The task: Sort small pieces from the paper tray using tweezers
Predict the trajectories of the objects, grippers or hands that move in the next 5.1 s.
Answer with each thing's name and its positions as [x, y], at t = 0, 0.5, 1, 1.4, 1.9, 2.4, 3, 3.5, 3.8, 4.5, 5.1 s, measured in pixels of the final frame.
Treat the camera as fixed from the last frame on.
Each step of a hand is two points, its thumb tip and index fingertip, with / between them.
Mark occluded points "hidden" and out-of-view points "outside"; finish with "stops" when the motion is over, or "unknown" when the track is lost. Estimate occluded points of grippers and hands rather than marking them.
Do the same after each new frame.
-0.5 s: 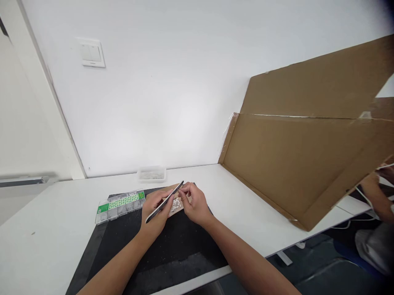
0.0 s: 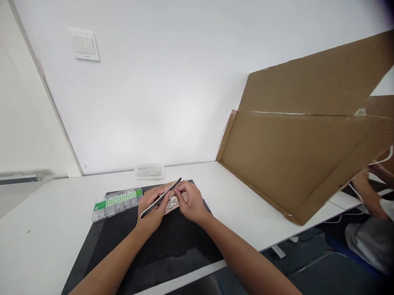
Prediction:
right hand: [176, 191]/[177, 194] [175, 192]/[176, 195] [176, 190]/[177, 194] [180, 187]/[181, 190] [183, 183]/[184, 185] [177, 191]/[178, 194] [181, 186]/[182, 189] [182, 184]/[183, 187] [176, 191]/[178, 194] [178, 187]/[180, 190] [179, 186]/[180, 189]

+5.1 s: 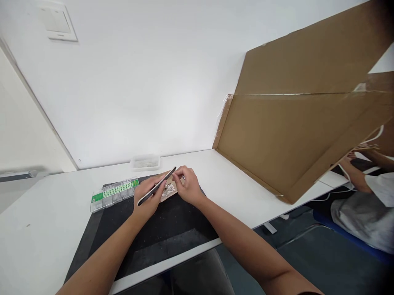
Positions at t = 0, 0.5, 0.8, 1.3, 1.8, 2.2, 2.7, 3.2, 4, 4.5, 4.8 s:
black nail file: [157, 186] [157, 186] [158, 187] [158, 186] [159, 186] [159, 185] [158, 186] [159, 186] [156, 191] [150, 195] [150, 195]
left hand: [165, 182]/[168, 177] [165, 182]/[167, 177] [166, 183]/[168, 178] [166, 183]/[168, 178] [167, 183]/[169, 177] [165, 182]/[168, 177] [164, 183]/[167, 177] [166, 184]/[169, 178] [169, 186]/[161, 178] [131, 165]/[126, 161] [119, 205]/[119, 181]
right hand: [173, 174]/[175, 177] [171, 178]/[172, 181] [176, 172]/[178, 175] [177, 172]/[178, 175] [178, 171]/[179, 173] [171, 178]/[172, 180] [168, 181]/[169, 184] [175, 173]/[177, 176] [172, 178]/[173, 180] stops

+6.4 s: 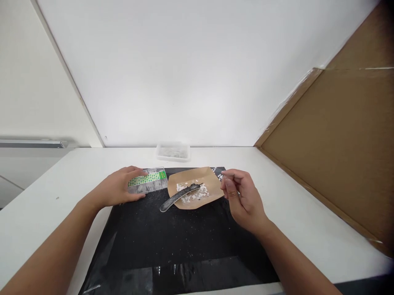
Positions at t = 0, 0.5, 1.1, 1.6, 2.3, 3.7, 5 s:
black nail file: [179, 195] [179, 195] [179, 195] [181, 193] [178, 191] [193, 187] [194, 188]
small clear artificial nail tip: [222, 175] [221, 181] [218, 182] [222, 180] [206, 189] [209, 183] [203, 187]
left hand: [144, 195]/[147, 174] [137, 198]/[141, 174] [140, 196]/[143, 175] [170, 201]/[169, 188] [172, 198]/[176, 194] [185, 198]/[183, 217] [188, 200]/[185, 219]
right hand: [227, 182]/[222, 173] [229, 180]/[223, 186] [225, 180]/[219, 185] [225, 180]/[225, 173] [209, 189]/[208, 193] [210, 185]/[210, 190] [206, 188]/[206, 193]

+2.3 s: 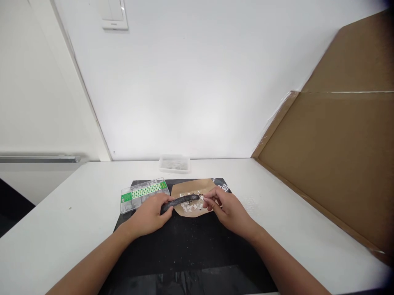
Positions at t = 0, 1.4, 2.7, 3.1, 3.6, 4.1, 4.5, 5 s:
black nail file: [179, 201] [192, 197] [194, 198] stops
small clear artificial nail tip: [204, 197] [206, 192] [201, 196] [201, 194] [196, 202] [199, 198] [197, 202] [200, 197]
left hand: [173, 207]/[177, 203] [185, 205]/[183, 224] [187, 207]/[185, 225] [189, 209]/[187, 226] [189, 210]/[188, 226] [189, 215]/[199, 201] stops

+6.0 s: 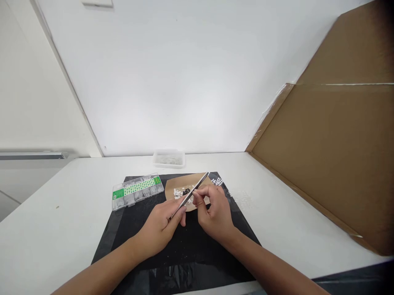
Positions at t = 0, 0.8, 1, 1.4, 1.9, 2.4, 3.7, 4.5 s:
left hand: [185, 209]/[188, 219] [183, 205]/[180, 225] [183, 205]/[179, 224] [183, 207]/[181, 223] [184, 206]/[180, 225] [184, 207]/[181, 226] [183, 203]/[180, 223] [182, 210]/[193, 205]

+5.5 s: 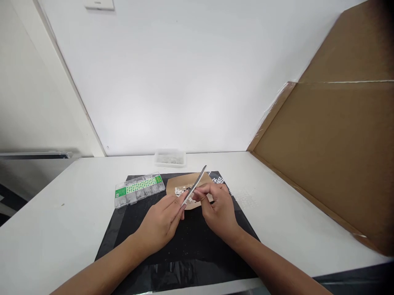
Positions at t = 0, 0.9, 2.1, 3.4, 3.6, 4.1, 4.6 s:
left hand: [182, 210]/[193, 191] [186, 204]/[184, 224] [183, 204]/[184, 221] [185, 206]/[189, 219] [184, 206]/[183, 224] [183, 205]/[183, 221] [183, 204]/[182, 220]

